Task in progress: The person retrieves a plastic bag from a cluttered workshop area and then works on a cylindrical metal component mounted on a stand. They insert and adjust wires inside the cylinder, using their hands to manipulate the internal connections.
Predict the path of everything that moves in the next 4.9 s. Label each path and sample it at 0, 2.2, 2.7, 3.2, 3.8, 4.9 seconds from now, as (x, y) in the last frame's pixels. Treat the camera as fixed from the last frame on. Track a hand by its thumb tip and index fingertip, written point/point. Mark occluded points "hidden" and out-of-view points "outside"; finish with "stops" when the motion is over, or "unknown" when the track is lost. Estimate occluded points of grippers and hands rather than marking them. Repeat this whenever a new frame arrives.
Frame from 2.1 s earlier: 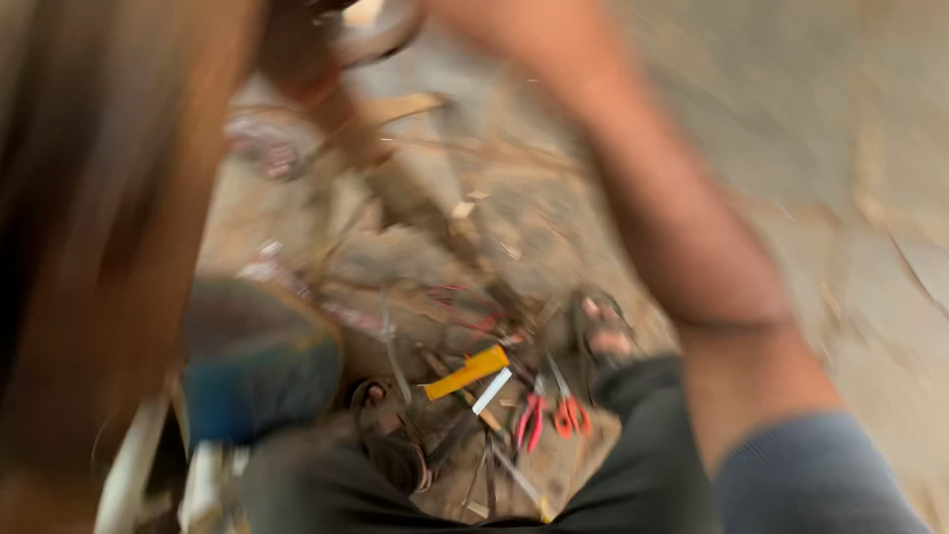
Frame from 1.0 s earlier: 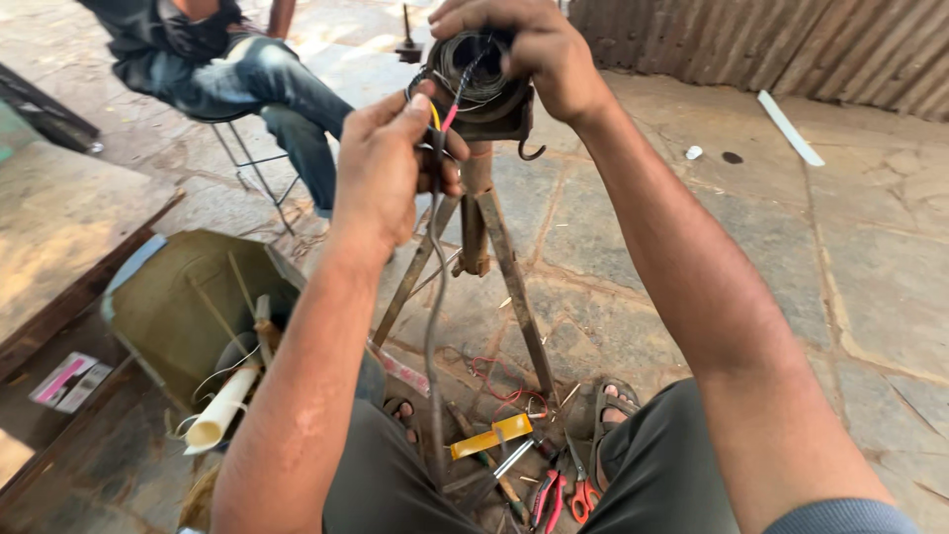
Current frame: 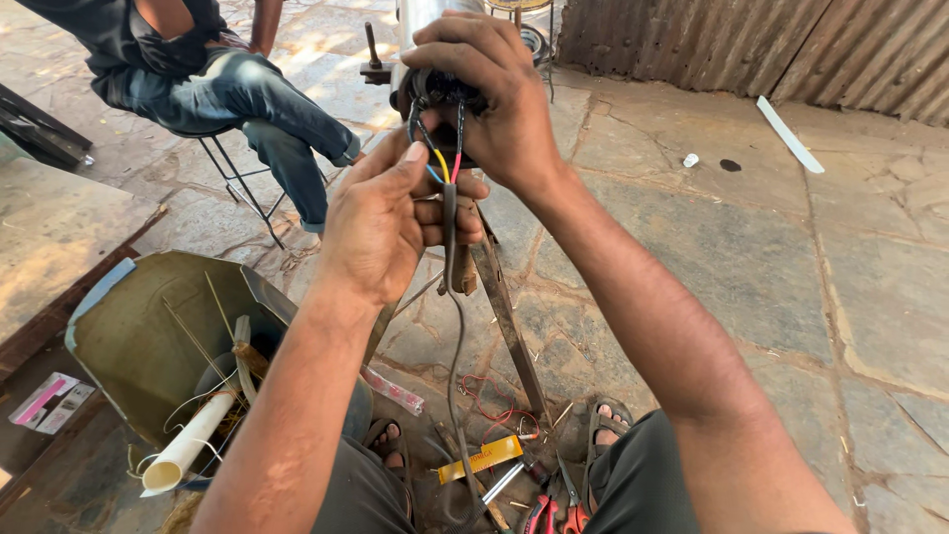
grey cable with coloured wires: (449, 245) (422, 316) (420, 352) (435, 318) (552, 189) (680, 232)
left hand: (409, 145)/(442, 126) (402, 138)/(398, 116) (434, 154)/(383, 93) (429, 136)/(420, 99) (452, 117)/(447, 99) (460, 86)/(456, 63)

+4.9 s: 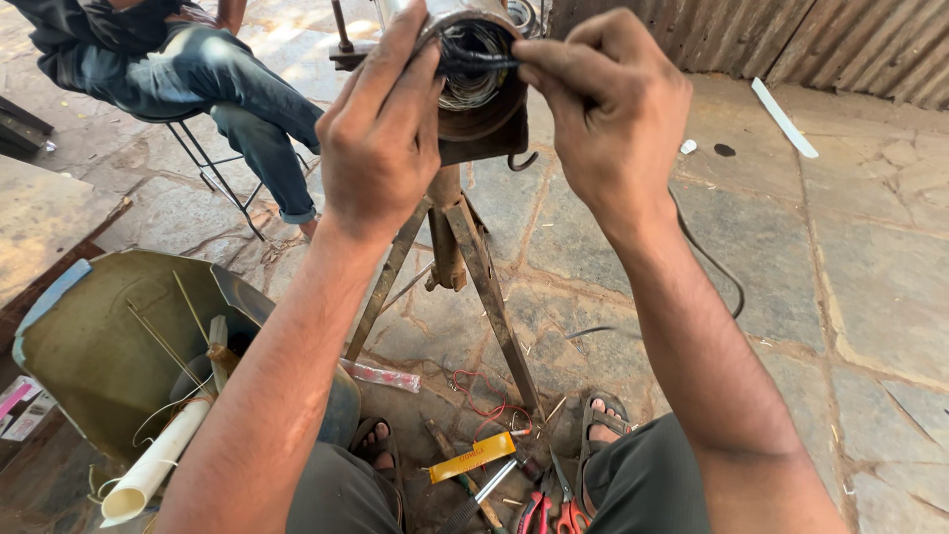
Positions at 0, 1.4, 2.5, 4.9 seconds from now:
grey cable with coloured wires: (687, 234) (508, 259) (505, 251) (541, 319)
right hand: (528, 71)/(525, 48) (482, 80)/(495, 72) (471, 63)/(482, 69) (527, 130)/(529, 77)

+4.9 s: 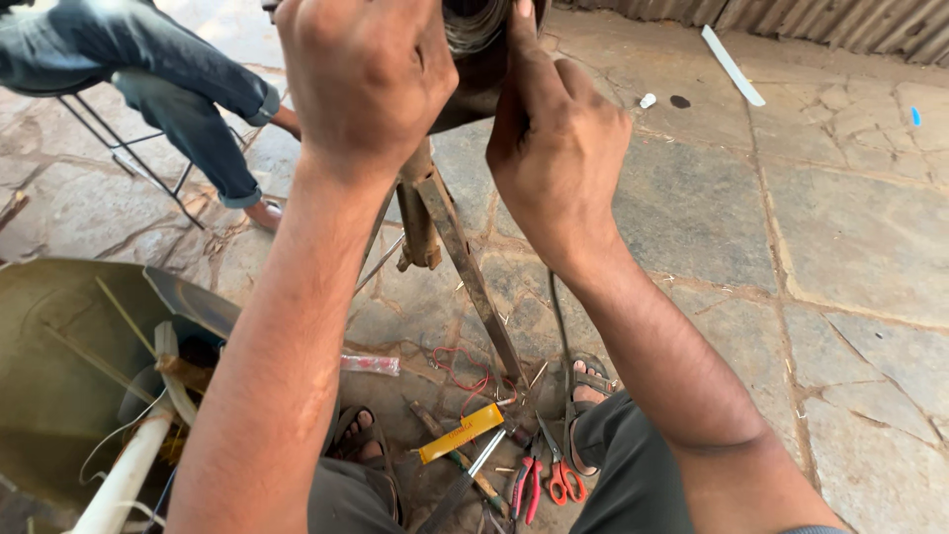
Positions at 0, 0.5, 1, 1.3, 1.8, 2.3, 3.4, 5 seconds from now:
grey cable with coloured wires: (555, 297) (546, 187) (510, 166) (500, 156) (487, 154) (500, 179) (492, 177) (490, 181)
left hand: outside/(433, 8) outside/(404, 13) outside/(371, 9) outside/(351, 5) outside/(326, 67) (380, 9)/outside (361, 37)/outside outside

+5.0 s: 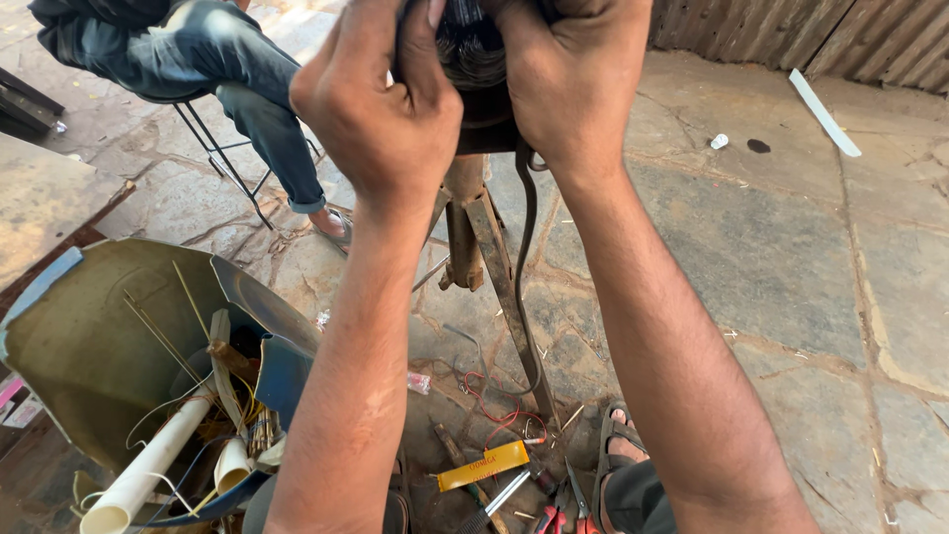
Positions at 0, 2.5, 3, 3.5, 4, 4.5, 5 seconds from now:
grey cable with coloured wires: (529, 215) (681, 374) (632, 356) (544, 191) (552, 187) (496, 208) (518, 128)
right hand: outside/(487, 2) (626, 154)/(630, 89) (615, 182)/(646, 58) (527, 169)/(588, 73) (606, 38)/outside (583, 26)/outside (573, 31)/outside

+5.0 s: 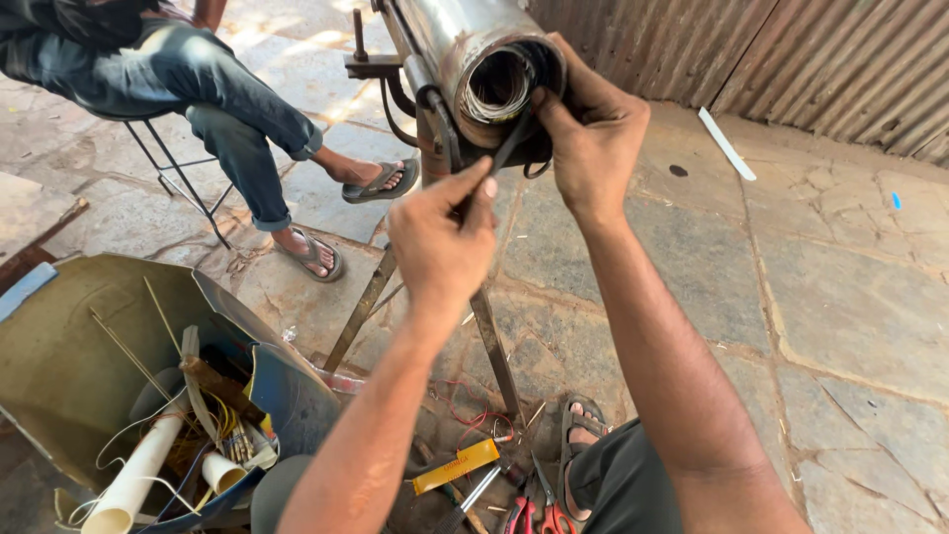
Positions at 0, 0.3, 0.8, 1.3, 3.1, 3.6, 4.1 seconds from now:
grey cable with coloured wires: (501, 156) (360, 427) (497, 116) (357, 348) (429, 339) (462, 206) (443, 123)
left hand: (490, 179)/(490, 161) (463, 157)/(456, 162) (470, 122)/(454, 108) (476, 104)/(472, 92) (502, 175)/(481, 168) (481, 218)/(471, 184) (454, 129)/(431, 83)
right hand: (537, 89)/(555, 38) (533, 88)/(551, 36) (493, 102)/(535, 45) (503, 86)/(533, 26) unknown

